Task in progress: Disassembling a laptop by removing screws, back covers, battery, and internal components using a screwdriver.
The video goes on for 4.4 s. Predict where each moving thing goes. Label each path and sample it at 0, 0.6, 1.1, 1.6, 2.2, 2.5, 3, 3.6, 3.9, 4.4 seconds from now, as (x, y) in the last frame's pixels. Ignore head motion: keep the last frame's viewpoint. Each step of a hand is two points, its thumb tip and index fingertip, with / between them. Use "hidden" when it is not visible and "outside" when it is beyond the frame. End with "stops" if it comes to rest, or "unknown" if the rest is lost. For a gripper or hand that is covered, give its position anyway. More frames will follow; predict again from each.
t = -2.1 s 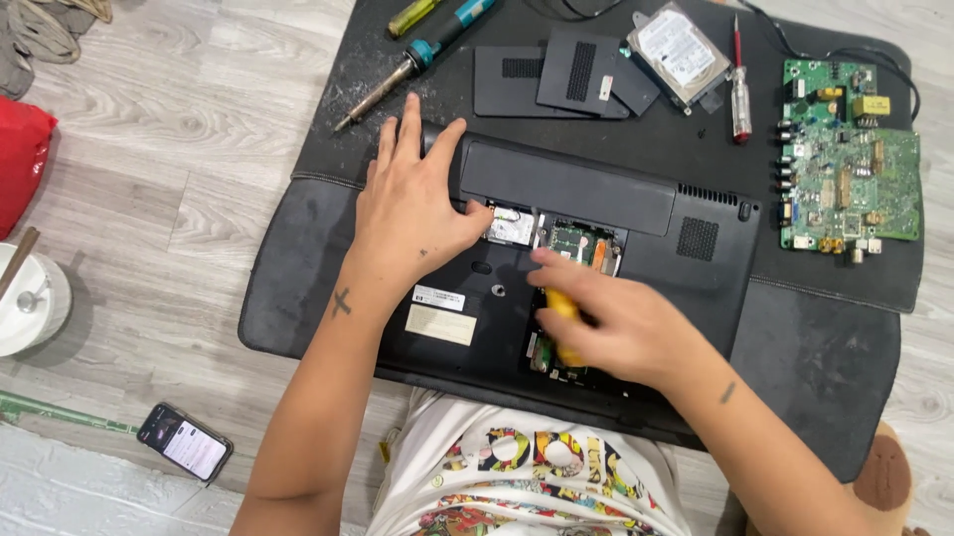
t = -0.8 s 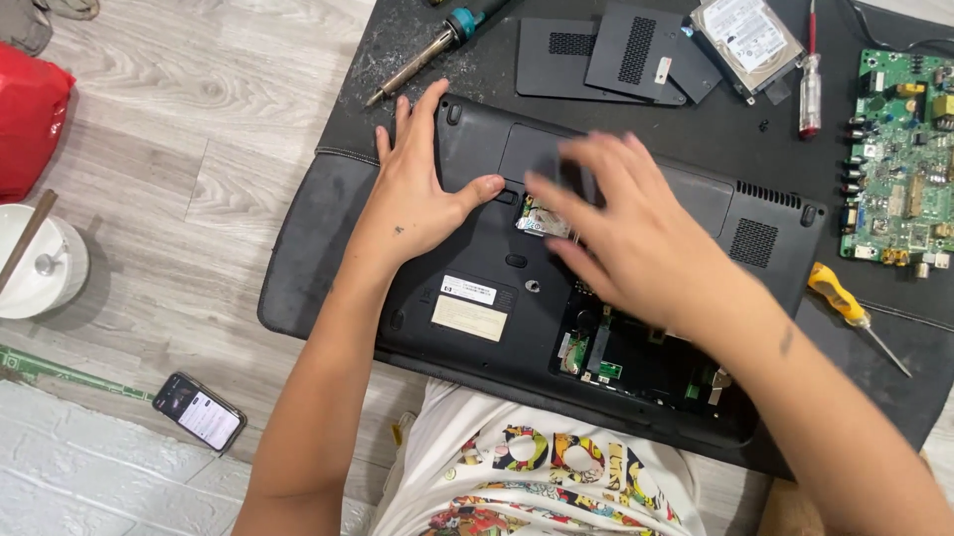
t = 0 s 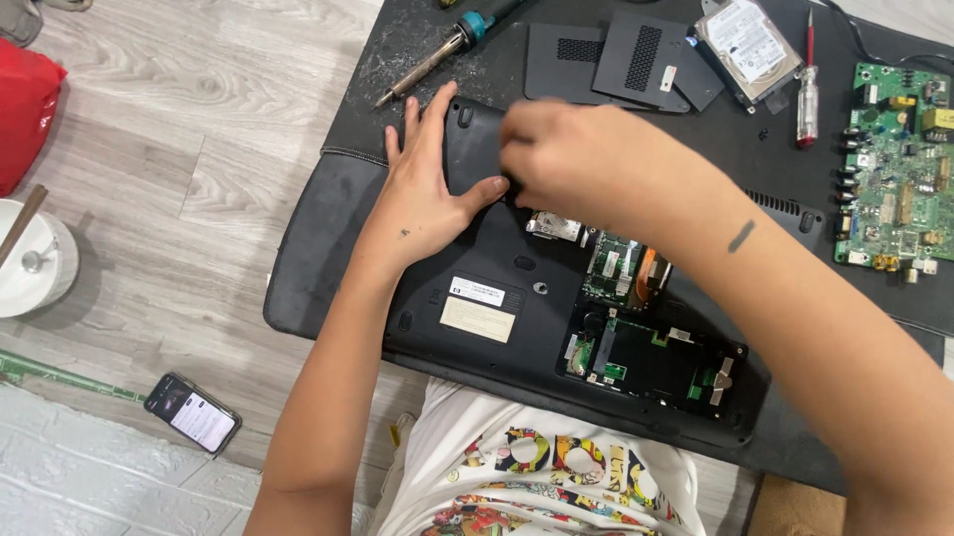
red tester screwdriver with clear handle: (808, 82) (808, 82) (808, 82) (808, 82) (808, 82) (808, 82) (833, 66) (602, 230) (575, 242) (560, 242)
left hand: (509, 187)/(453, 91) (477, 173)/(454, 89) (503, 190)/(455, 88) (498, 193)/(460, 86) (497, 193)/(460, 87) (501, 197)/(458, 92) (499, 198)/(458, 95) (499, 201)/(477, 94) (504, 201)/(484, 102) (502, 200)/(487, 108)
right hand: (539, 193)/(522, 157) (540, 199)/(546, 190) (540, 198)/(546, 189) (545, 179)/(528, 152) (544, 192)/(534, 128) (628, 158)/(630, 115) (836, 103)/(847, 77) (630, 297)/(624, 225) (596, 304)/(587, 243) (579, 285)/(561, 215)

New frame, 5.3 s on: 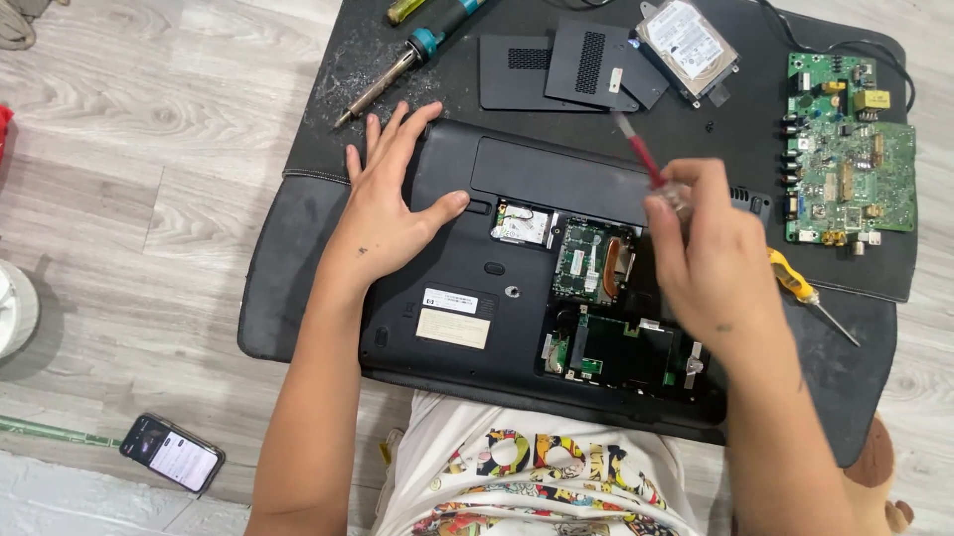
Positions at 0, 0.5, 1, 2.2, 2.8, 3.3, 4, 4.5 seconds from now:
red tester screwdriver with clear handle: (656, 177) (555, 200) (564, 233) (545, 235) (564, 192) (532, 190) (586, 51) (731, 26)
black laptop battery: (578, 183) (578, 183) (578, 183) (578, 183) (578, 183) (569, 177) (612, 135) (713, 164)
left hand: (464, 204)/(440, 111) (464, 205)/(438, 112) (463, 204)/(439, 113) (465, 202)/(440, 109) (463, 203)/(446, 109) (461, 201)/(444, 108) (485, 125)/(480, 48) (639, 119)/(640, 99)
right hand: (647, 208)/(665, 178) (570, 204)/(589, 189) (577, 245)/(604, 240) (552, 242)/(556, 212) (571, 209)/(581, 184) (530, 199)/(562, 179) (569, 99)/(587, 100) (678, 94)/(688, 104)

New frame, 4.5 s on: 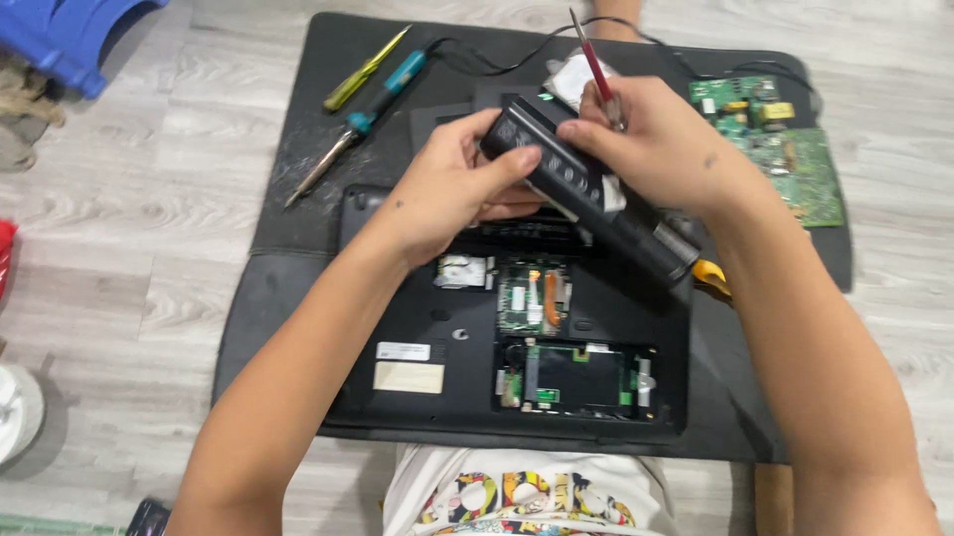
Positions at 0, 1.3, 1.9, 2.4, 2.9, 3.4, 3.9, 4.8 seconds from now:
red tester screwdriver with clear handle: (598, 74) (630, 176) stops
black laptop battery: (592, 191) (935, 234) (909, 394) (869, 343) (832, 310) (837, 308) (840, 302) (839, 313)
left hand: (531, 160)/(535, 142) (572, 175)/(584, 118) (452, 284)/(439, 254) (435, 258)/(428, 230) (430, 247)/(428, 231) (434, 239)/(435, 231) (440, 248)/(438, 236) (429, 253)/(428, 243)
right hand: (572, 133)/(583, 140) (915, 318)/(895, 265) (892, 392)/(899, 398) (856, 356)/(887, 364) (817, 328)/(841, 336) (812, 341)/(838, 337) (795, 342)/(803, 338) (816, 348)/(841, 350)

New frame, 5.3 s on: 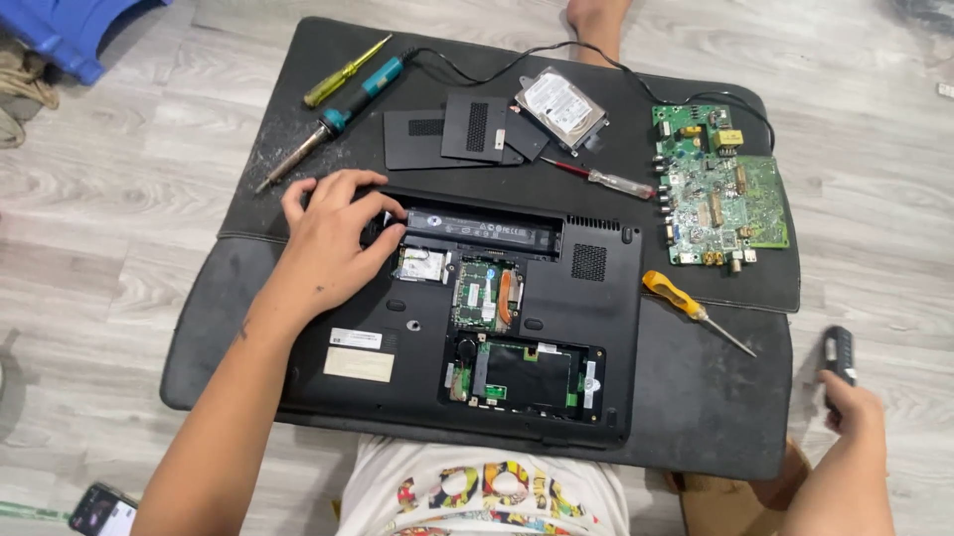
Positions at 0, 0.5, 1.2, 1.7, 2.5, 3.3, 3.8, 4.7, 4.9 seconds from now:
yellow-handled screwdriver: (695, 310) (695, 310) (695, 310) (695, 310) (695, 310) (606, 173) (592, 167) (580, 172) (594, 183)
red tester screwdriver with clear handle: (598, 177) (598, 177) (598, 177) (603, 167) (600, 157) stops
black laptop battery: (838, 372) outside (574, 85) (588, 83) stops
left hand: (394, 233)/(395, 224) (398, 206)/(387, 199) (388, 196)/(383, 189) (397, 198)/(391, 187) (392, 203)/(401, 176) (472, 169)/(476, 145) (579, 171)/(627, 117) (607, 180)/(596, 141) (576, 197)/(641, 158)
right hand: (822, 377)/(829, 400) (916, 175)/(933, 153) (605, 123)/(610, 81) (628, 185)/(632, 169) (708, 282)/(700, 254) (583, 189)/(604, 150) (574, 184)/(586, 138) (570, 211)/(574, 206) (572, 220)/(565, 201)

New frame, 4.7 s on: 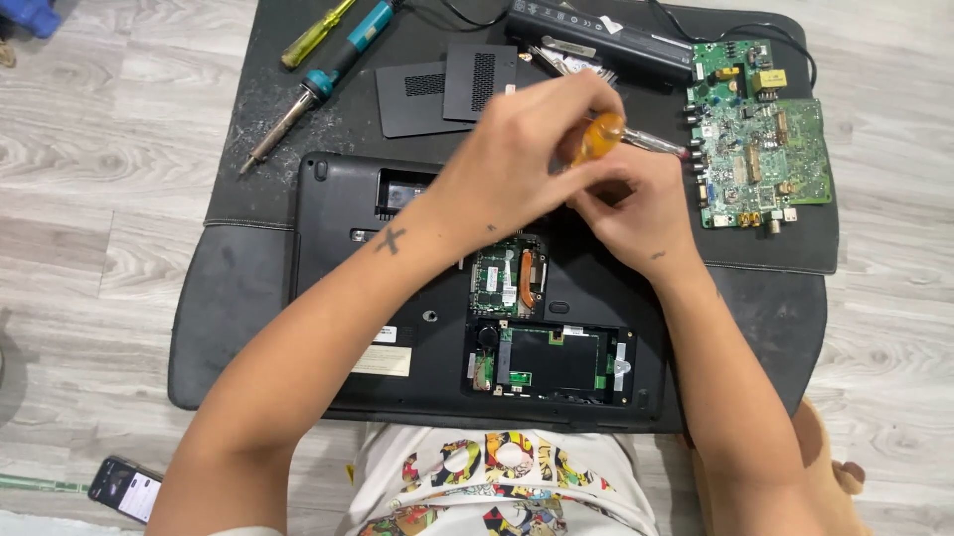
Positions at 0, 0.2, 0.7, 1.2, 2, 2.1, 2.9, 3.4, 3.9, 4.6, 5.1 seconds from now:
yellow-handled screwdriver: (590, 149) (606, 161) (603, 157) (591, 187) (589, 162) (580, 163) (599, 173) (594, 167) (589, 166) (596, 157) (598, 158)
left hand: (627, 166)/(617, 121) (591, 185)/(672, 145) (619, 186)/(641, 128) (597, 205)/(674, 158) (587, 190)/(657, 114) (568, 190)/(635, 125) (564, 204)/(561, 208) (559, 200)/(566, 199) (566, 203)/(566, 199) stops
right hand: (577, 190)/(582, 186) (579, 199)/(572, 180) (576, 195)/(577, 184) (585, 209)/(582, 170) (572, 201)/(567, 185) (565, 200)/(568, 173) (553, 188)/(582, 137) (559, 176)/(580, 137) (577, 182)/(573, 126) (566, 166)/(572, 113) (597, 169)/(589, 131)

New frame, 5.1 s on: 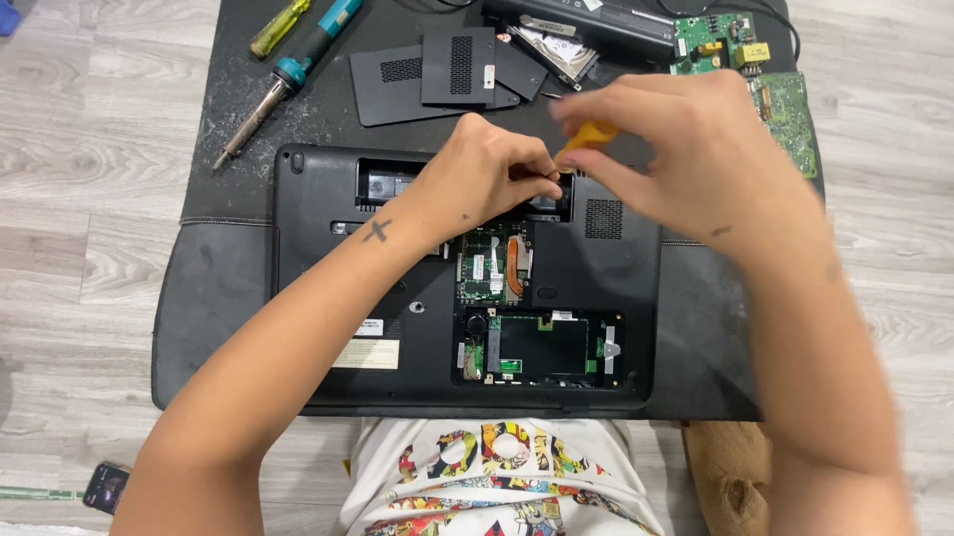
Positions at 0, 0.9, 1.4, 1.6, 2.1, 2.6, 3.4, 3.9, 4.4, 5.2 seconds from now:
yellow-handled screwdriver: (581, 143) hidden hidden hidden hidden hidden (550, 113) (583, 116) (586, 130) (573, 132)
left hand: (553, 192)/(547, 181) (482, 137)/(487, 129) (488, 156)/(492, 157) (494, 155)/(496, 154) (509, 164)/(516, 158) (506, 168)/(502, 159) (548, 168)/(549, 163) (555, 168)/(569, 157) (560, 173)/(565, 167) (546, 174)/(558, 167)
right hand: (581, 154)/(571, 114) (581, 175)/(594, 186) (578, 188)/(585, 197) (615, 145)/(619, 150) (589, 149)/(583, 155) (579, 188)/(567, 179) (524, 133)/(528, 63) (564, 137)/(584, 37) (557, 145)/(571, 90) (572, 135)/(574, 67)

